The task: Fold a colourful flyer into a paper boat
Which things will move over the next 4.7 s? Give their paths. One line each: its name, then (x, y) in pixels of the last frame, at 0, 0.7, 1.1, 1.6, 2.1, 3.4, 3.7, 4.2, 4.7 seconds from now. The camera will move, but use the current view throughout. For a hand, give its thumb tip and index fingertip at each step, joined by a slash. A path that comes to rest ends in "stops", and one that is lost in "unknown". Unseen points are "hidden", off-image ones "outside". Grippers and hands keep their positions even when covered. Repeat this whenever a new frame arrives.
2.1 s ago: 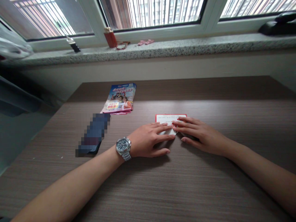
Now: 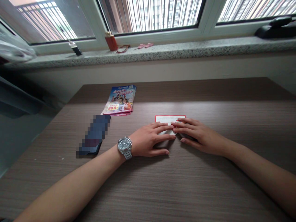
left hand: (169, 154)/(176, 138) (170, 156)/(176, 138) (170, 156)/(176, 138) (170, 156)/(177, 138) (170, 157)/(176, 139) (170, 156)/(177, 139) (170, 153)/(177, 135) (169, 149)/(175, 135) (168, 149)/(177, 132)
right hand: (183, 141)/(173, 132) (183, 140)/(173, 133) (182, 140)/(174, 134) (183, 138)/(175, 131) (179, 134)/(180, 136) (184, 126)/(186, 127) (181, 130)/(184, 131) (175, 136)/(178, 137) (176, 136)/(179, 138)

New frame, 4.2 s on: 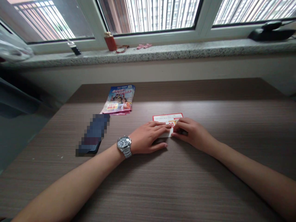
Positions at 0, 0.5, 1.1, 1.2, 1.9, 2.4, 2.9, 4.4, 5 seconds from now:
left hand: (167, 147)/(173, 133) (166, 146)/(175, 130) (167, 147)/(175, 130) (167, 147)/(175, 130) (167, 146)/(175, 136) (165, 148)/(176, 137) (165, 148)/(175, 138) (165, 130)/(164, 124) (166, 130)/(162, 128)
right hand: (173, 134)/(176, 135) (174, 134)/(177, 136) (179, 134)/(175, 129) (180, 135)/(172, 126) (182, 140)/(174, 123) (185, 132)/(180, 116) (181, 141)/(172, 125) (181, 150)/(168, 138) (181, 148)/(169, 138)

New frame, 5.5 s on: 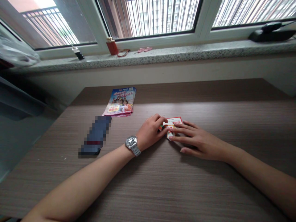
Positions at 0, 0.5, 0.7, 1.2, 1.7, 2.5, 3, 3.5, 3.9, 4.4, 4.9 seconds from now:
left hand: (168, 129)/(168, 124) (167, 142)/(171, 132) (168, 144)/(173, 133) (169, 146)/(175, 131) (169, 147)/(175, 131) unknown
right hand: (183, 150)/(170, 139) (184, 148)/(172, 138) (185, 146)/(173, 136) (183, 145)/(172, 133) (183, 143)/(172, 132) (182, 141)/(172, 128) (182, 139)/(172, 129) (181, 139)/(172, 128) (181, 137)/(172, 126) (180, 138)/(171, 126) (182, 140)/(173, 130)

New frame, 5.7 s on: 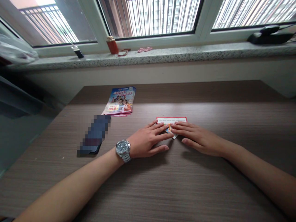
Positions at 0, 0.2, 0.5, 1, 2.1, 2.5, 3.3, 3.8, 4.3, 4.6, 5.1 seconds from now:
left hand: (167, 149)/(174, 136) (167, 149)/(174, 138) (167, 151)/(174, 138) (168, 155)/(176, 139) (167, 151)/(174, 139) (166, 146)/(172, 134) (162, 141)/(168, 127) (164, 145)/(172, 134) (160, 134)/(168, 130) (157, 128)/(162, 125) (158, 128)/(162, 121)
right hand: (183, 142)/(171, 131) (183, 142)/(171, 132) (183, 143)/(171, 132) (183, 143)/(171, 131) (183, 144)/(172, 132) (185, 150)/(172, 138) (183, 149)/(172, 140) (182, 151)/(172, 138) stops

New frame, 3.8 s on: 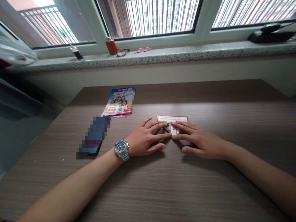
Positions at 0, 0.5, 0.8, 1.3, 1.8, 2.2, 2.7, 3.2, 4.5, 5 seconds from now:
folded colourful flyer with red border: (173, 125) (173, 126) (173, 125) (173, 125) (172, 124) (171, 123) (169, 124) (165, 126) (171, 131) (171, 131)
left hand: (164, 147)/(172, 135) (160, 135)/(168, 130) (157, 129)/(162, 125) (158, 129)/(162, 122) (167, 146)/(174, 135) (167, 146)/(174, 133) (167, 147)/(176, 135) (170, 145)/(175, 132) (172, 150)/(178, 135) (172, 149)/(178, 136)
right hand: (183, 152)/(172, 139) (184, 153)/(172, 139) (184, 154)/(172, 139) (183, 153)/(172, 139) (184, 150)/(173, 138) (185, 144)/(174, 133) (184, 143)/(174, 136) (183, 139)/(173, 130) (183, 123)/(184, 125) (182, 132)/(183, 134)

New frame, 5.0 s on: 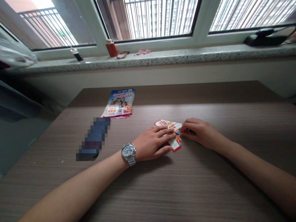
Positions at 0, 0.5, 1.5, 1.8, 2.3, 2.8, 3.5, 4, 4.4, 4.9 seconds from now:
folded colourful flyer with red border: (171, 132) (171, 133) (171, 132) (171, 132) (168, 130) (166, 125) (171, 129) stops
left hand: (172, 149)/(178, 137) (171, 149)/(178, 137) (170, 150)/(178, 137) (170, 150)/(178, 137) (170, 147)/(177, 134) (169, 143)/(172, 131) (171, 147)/(176, 136) (164, 131)/(164, 119) (164, 131)/(164, 122) (164, 132)/(163, 122)
right hand: (182, 133)/(183, 135) (181, 144)/(183, 145) (183, 142)/(184, 143) (183, 135)/(176, 127) (181, 137)/(173, 127) (181, 144)/(171, 135) (180, 130)/(176, 122) (178, 132)/(175, 121) stops

